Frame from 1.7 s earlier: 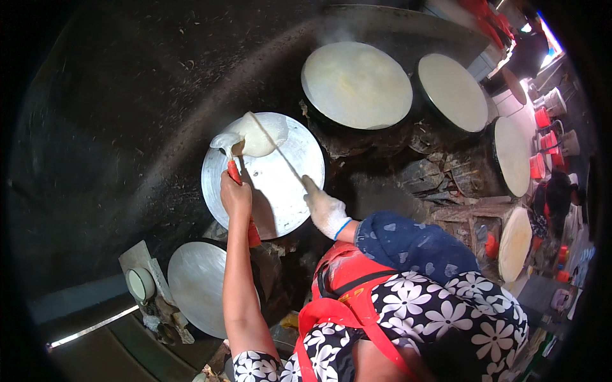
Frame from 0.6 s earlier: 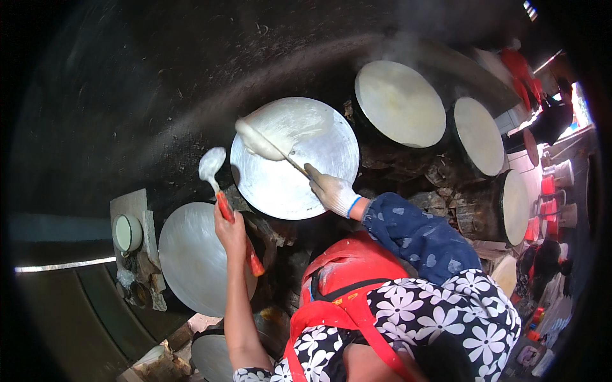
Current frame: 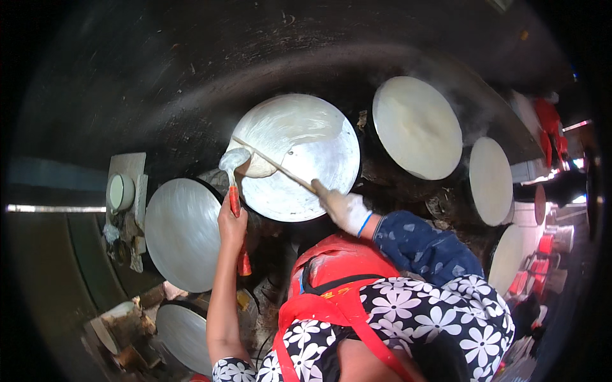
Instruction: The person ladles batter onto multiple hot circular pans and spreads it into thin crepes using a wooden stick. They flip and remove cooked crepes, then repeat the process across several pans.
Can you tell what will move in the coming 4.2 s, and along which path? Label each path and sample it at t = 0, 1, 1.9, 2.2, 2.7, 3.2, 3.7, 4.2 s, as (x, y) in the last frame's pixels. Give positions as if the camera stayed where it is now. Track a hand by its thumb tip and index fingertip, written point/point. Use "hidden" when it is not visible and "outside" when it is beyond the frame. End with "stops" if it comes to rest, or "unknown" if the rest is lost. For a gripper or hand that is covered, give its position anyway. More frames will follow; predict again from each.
metal ladle with red handle: (234, 202) (278, 260) (232, 269) (246, 278) (250, 267) (265, 248) (276, 234) (274, 227)
flat wooden spreading stick: (279, 167) (288, 182) (308, 175) (298, 179) (320, 166) (326, 143) (331, 137) (327, 142)
left hand: (240, 208)/(231, 191) (288, 270)/(274, 253) (242, 267)/(240, 259) (255, 280)/(257, 275) (258, 271)/(258, 259) (272, 254)/(270, 243) (280, 238)/(281, 232) (278, 231)/(281, 224)
right hand: (324, 199)/(317, 178) (346, 171)/(327, 165) (335, 217)/(335, 198) (319, 216)/(321, 193) (347, 216)/(348, 194) (359, 183)/(356, 163) (340, 189)/(347, 170) (341, 183)/(343, 165)

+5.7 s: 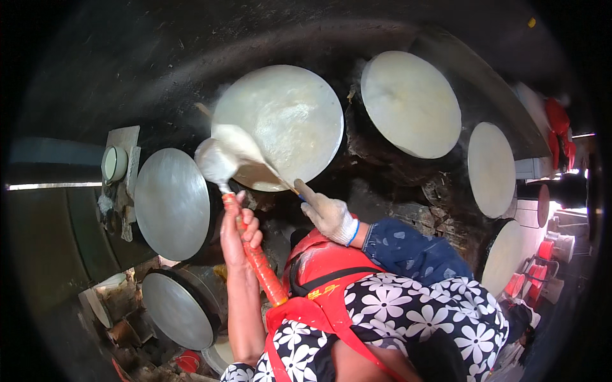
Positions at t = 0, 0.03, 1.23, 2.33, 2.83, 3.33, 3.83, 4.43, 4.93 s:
metal ladle with red handle: (231, 203) (226, 206) (173, 186) (162, 220) (175, 248) (168, 232) (198, 270) (228, 278) (236, 250)
flat wooden spreading stick: (258, 159) (250, 161) (223, 166) (192, 184) (183, 194) (188, 211) (184, 210) (182, 196) (219, 187)
left hand: (236, 201)/(246, 197) (229, 202)/(240, 196) (177, 179)/(177, 180) (166, 224)/(158, 215) (179, 251)/(170, 243) (172, 233)/(163, 227) (203, 270)/(189, 264) (237, 279)/(222, 272) (244, 256)/(238, 249)
right hand: (306, 208)/(300, 180) (305, 206)/(297, 180) (252, 210)/(254, 188) (224, 211)/(221, 190) (223, 210)/(214, 192) (241, 208)/(222, 194) (233, 202)/(213, 192) (213, 167)/(209, 165) (255, 142)/(231, 151)

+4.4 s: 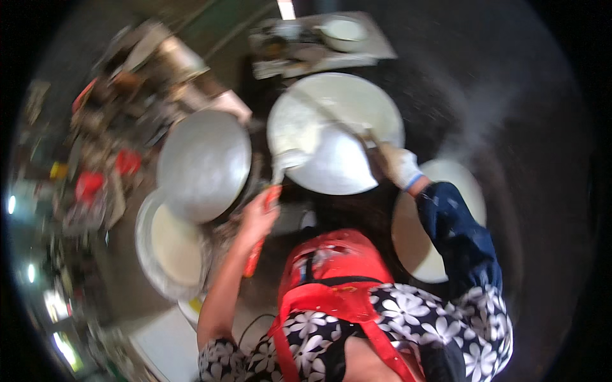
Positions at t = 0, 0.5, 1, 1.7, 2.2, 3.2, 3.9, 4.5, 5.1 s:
metal ladle with red handle: (272, 198) (313, 203) (223, 164) (229, 197) (237, 181) (261, 181) (285, 196) (286, 146) (237, 176)
flat wooden spreading stick: (337, 120) (359, 159) (296, 139) (315, 175) (315, 191) (329, 141) (385, 170) (325, 160) (280, 151)
left hand: (276, 209)/(275, 188) (309, 213)/(312, 203) (233, 172)/(234, 159) (234, 202)/(242, 197) (240, 184)/(249, 184) (263, 188)/(273, 186) (289, 197)/(295, 199) (295, 146)/(289, 148) (246, 180)/(255, 174)
right hand: (377, 149)/(375, 142) (413, 188)/(401, 167) (296, 192)/(312, 173) (320, 236)/(332, 214) (330, 248)/(340, 228) (324, 193)/(339, 172) (351, 215)/(373, 204) (329, 206)/(341, 185) (297, 216)/(305, 191)

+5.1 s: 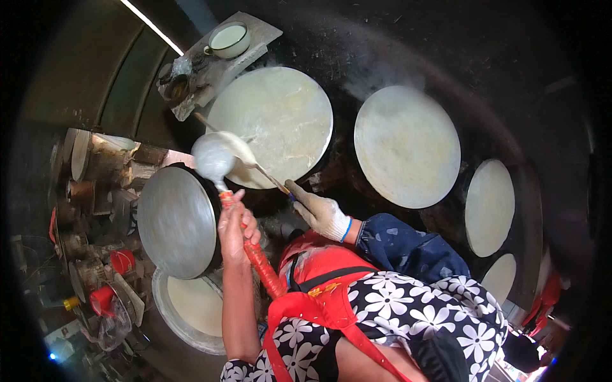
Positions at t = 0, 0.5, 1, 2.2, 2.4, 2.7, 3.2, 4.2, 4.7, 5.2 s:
metal ladle with red handle: (229, 202) (217, 210) (190, 286) (268, 261) (263, 251) (251, 254) (166, 319) (177, 318) (191, 265) (193, 190)
flat wooden spreading stick: (251, 160) (291, 114) (321, 105) (250, 240) (266, 234) (267, 245) (182, 278) (184, 252) (225, 179) (299, 178)
left hand: (239, 200)/(242, 192) (210, 211)/(234, 193) (184, 290)/(196, 265) (259, 258)/(270, 257) (252, 248)/(262, 248) (244, 253)/(248, 252) (160, 328)/(155, 306) (173, 323)/(176, 301) (181, 266)/(194, 243) (184, 184)/(204, 165)
right hand: (299, 205)/(291, 180) (322, 153)/(311, 132) (340, 149)/(342, 126) (286, 230)/(275, 222) (292, 235)/(286, 227) (296, 246)/(292, 240) (235, 262)/(208, 254) (260, 225)/(226, 221) (313, 155)/(279, 158) (374, 175)/(354, 165)

